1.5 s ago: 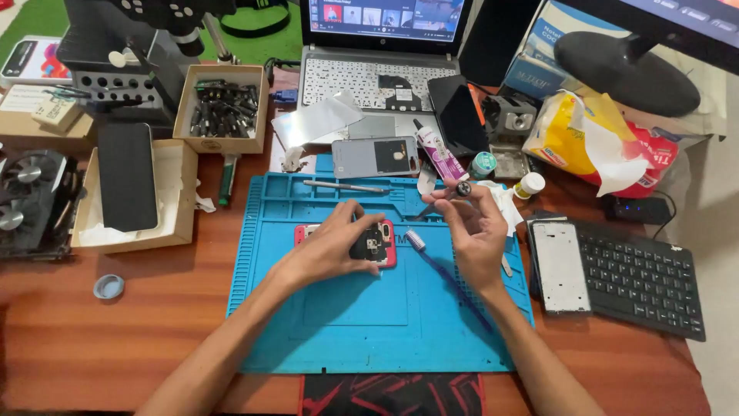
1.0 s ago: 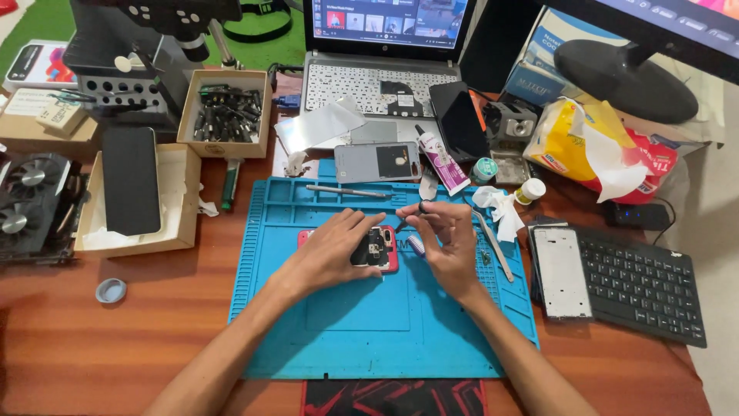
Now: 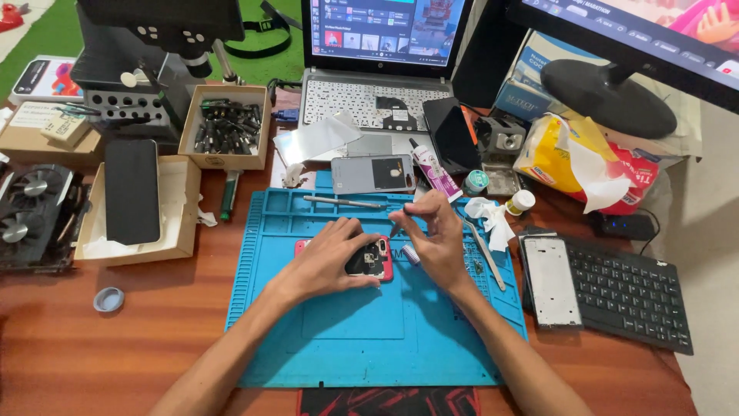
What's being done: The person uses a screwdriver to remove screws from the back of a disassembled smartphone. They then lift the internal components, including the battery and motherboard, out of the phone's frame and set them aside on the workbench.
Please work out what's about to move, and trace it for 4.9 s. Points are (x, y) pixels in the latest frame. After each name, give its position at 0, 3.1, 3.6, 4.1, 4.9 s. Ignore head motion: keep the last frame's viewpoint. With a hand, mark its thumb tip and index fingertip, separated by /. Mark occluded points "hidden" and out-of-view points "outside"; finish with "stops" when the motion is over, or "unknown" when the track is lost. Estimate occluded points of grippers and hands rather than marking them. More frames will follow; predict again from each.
red opened smartphone: (345, 260) (347, 236) (347, 236) (347, 236) (340, 253)
black precision screwdriver: (400, 222) (407, 207) (405, 203) (403, 194) (395, 212)
right hand: (397, 217)/(409, 208) (407, 216)/(417, 195) (405, 208)/(410, 196) (402, 201)/(411, 188) (400, 215)/(412, 196)

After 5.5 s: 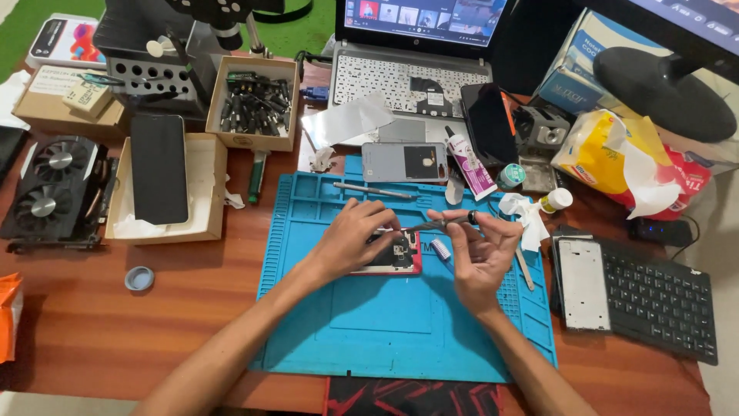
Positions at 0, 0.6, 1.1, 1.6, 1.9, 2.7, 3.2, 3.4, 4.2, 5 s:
black precision screwdriver: (441, 224) (443, 219) (433, 216) (425, 210) (431, 211) (434, 213) (436, 207) stops
left hand: (396, 236)/(394, 233) (359, 214)/(359, 209) (346, 218)/(339, 216) (379, 283)/(378, 229) (379, 279)/(378, 234) (393, 274)/(391, 225) (399, 245)/(390, 223) (388, 229)/(388, 219) (387, 227)/(385, 220) (340, 203)/(334, 201)
right hand: (450, 226)/(478, 215) (447, 223)/(466, 211) (432, 218)/(447, 206) (418, 218)/(427, 209) (423, 217)/(440, 211) (433, 212)/(442, 204) (438, 208)/(442, 194) (436, 205)/(443, 184) (443, 202)/(462, 185) (442, 202)/(456, 187)

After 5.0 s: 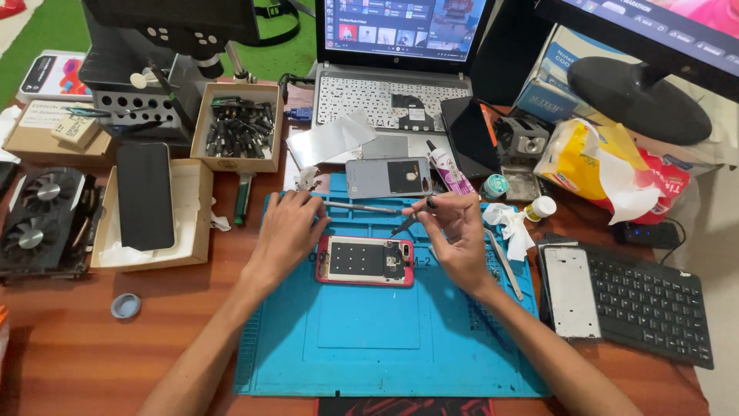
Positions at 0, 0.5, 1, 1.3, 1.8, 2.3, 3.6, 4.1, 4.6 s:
red opened smartphone: (365, 261) (365, 261) (365, 261) (366, 261) (379, 260) stops
left hand: (325, 220)/(319, 218) (346, 231)/(340, 222) (368, 292)/(362, 243) (369, 290)/(366, 243) (382, 288)/(381, 240) (383, 288)/(383, 241) (397, 253)/(389, 240) (393, 248)/(392, 239) (396, 244)/(396, 237)
right hand: (420, 216)/(432, 201) (415, 221)/(423, 206) (412, 222)/(419, 207) (411, 224)/(419, 210) (416, 219)/(421, 207) (413, 224)/(419, 214) (423, 222)/(427, 210) (417, 221)/(421, 206) (431, 213)/(438, 199)

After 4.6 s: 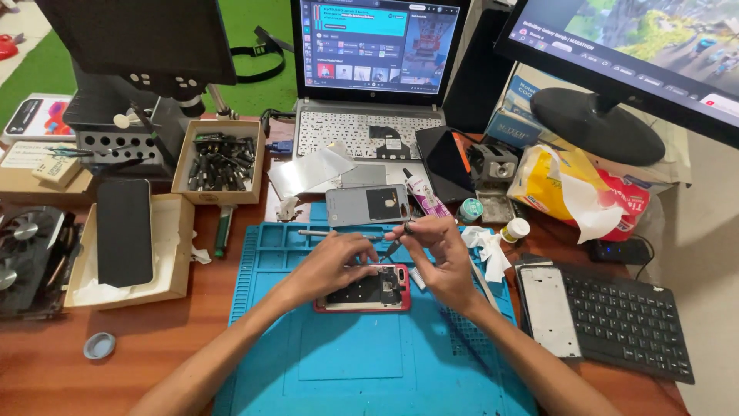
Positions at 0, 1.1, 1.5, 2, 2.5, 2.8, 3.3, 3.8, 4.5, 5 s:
black precision screwdriver: (395, 244) (394, 256) (390, 260) (390, 260) (387, 269) (387, 271) (388, 274) (387, 269) (382, 266) (398, 252)
left hand: (374, 271)/(374, 264) (296, 259)/(285, 262) (308, 262)/(288, 265) (313, 266)/(293, 268) (327, 267)/(316, 266) (364, 281)/(360, 276) (372, 285)/(372, 281) (374, 289)/(374, 284) (374, 293)/(372, 284) (357, 273)/(357, 271)
right hand: (403, 240)/(408, 227) (397, 248)/(403, 233) (389, 262)/(391, 247) (389, 262)/(389, 249) (391, 269)/(396, 259) (390, 276)/(395, 268) (389, 280)/(395, 271) (391, 274)/(397, 264) (388, 274)/(387, 260) (410, 246)/(419, 231)

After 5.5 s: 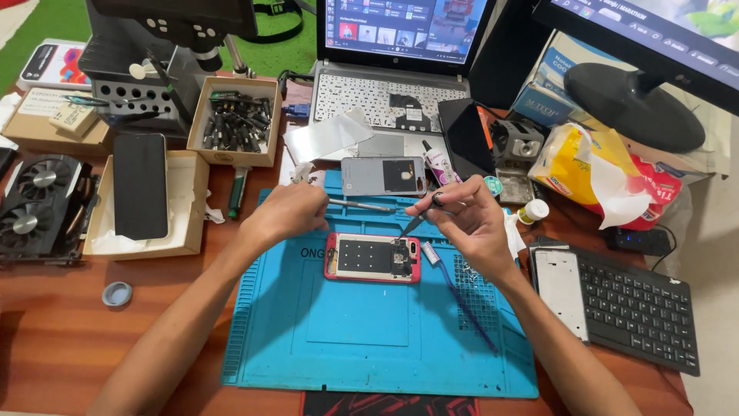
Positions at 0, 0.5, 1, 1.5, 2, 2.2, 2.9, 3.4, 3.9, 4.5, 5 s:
red opened smartphone: (372, 258) (374, 260) (380, 267) (391, 260) stops
black precision screwdriver: (418, 218) (426, 217) (440, 208) (434, 207) (407, 212) (404, 210) (389, 200) (400, 197) (394, 205) (394, 202) (407, 196)
left hand: (319, 223)/(309, 225) (379, 282)/(390, 234) (393, 262)/(392, 250) (379, 246)/(373, 230) (375, 245)/(361, 236) (366, 231)/(358, 233) (389, 211)/(405, 195) (400, 219)/(402, 210) (397, 221)/(387, 208) (383, 225)/(383, 219) (349, 214)/(347, 216)
right hand: (429, 215)/(442, 200) (434, 210)/(447, 196) (454, 198)/(470, 184) (442, 197)/(457, 185) (417, 209)/(429, 204) (412, 207)/(422, 201) (383, 195)/(384, 187) (399, 198)/(404, 186) (391, 204)/(401, 191) (395, 198)/(401, 182) (418, 186)/(427, 168)

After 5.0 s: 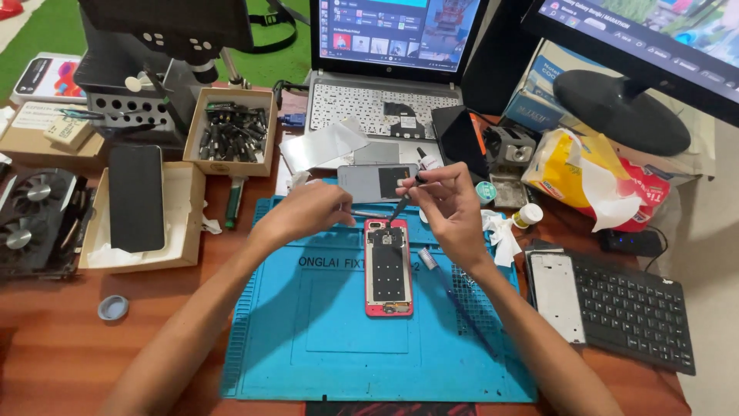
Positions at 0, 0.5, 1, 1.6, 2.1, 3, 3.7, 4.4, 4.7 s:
left hand: (346, 221)/(343, 223) (328, 241)/(308, 231) (369, 227)/(363, 224) (387, 217)/(399, 210) (377, 206)/(388, 197) (383, 228)/(389, 219) (384, 230)/(389, 219) (351, 220)/(343, 222) (330, 232)/(324, 233)
right hand: (413, 192)/(422, 175) (406, 195)/(412, 180) (406, 196)/(418, 185) (397, 202)/(408, 189) (395, 205)/(407, 189) (400, 203)/(405, 186) (399, 204)/(401, 182) (419, 189)/(427, 169) (417, 194)/(422, 173)

